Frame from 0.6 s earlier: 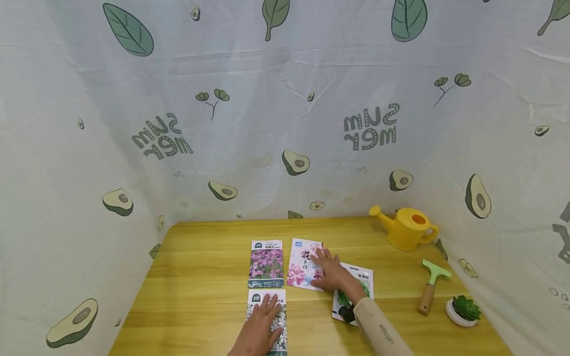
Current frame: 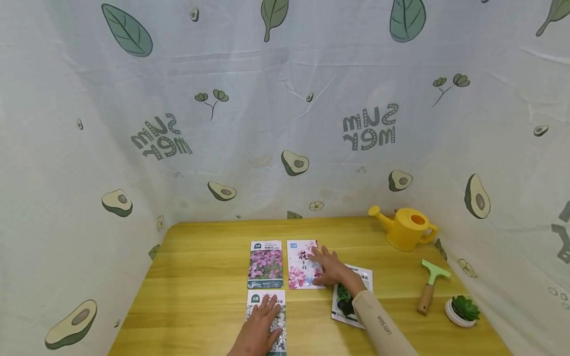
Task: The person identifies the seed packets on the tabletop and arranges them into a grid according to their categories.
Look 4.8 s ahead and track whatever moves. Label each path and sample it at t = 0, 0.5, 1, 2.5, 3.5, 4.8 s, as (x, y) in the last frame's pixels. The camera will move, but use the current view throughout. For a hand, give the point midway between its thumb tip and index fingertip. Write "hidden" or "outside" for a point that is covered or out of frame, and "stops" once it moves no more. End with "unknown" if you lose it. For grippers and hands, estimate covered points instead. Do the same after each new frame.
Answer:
green leafy vegetable seed packet: (353, 296) (353, 296) (353, 296) (352, 313) (347, 321) (320, 328)

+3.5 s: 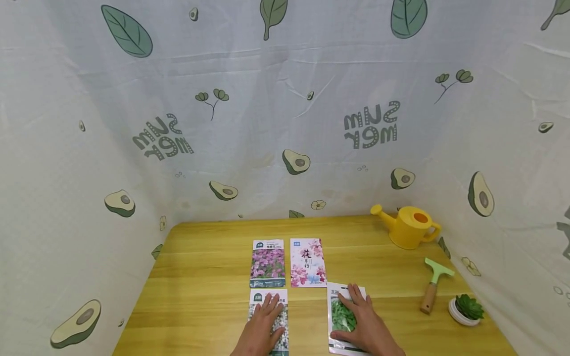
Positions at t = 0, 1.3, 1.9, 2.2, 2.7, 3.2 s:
green leafy vegetable seed packet: (349, 319) (322, 327) (317, 324) stops
right hand: (344, 318) (320, 328) (314, 326) stops

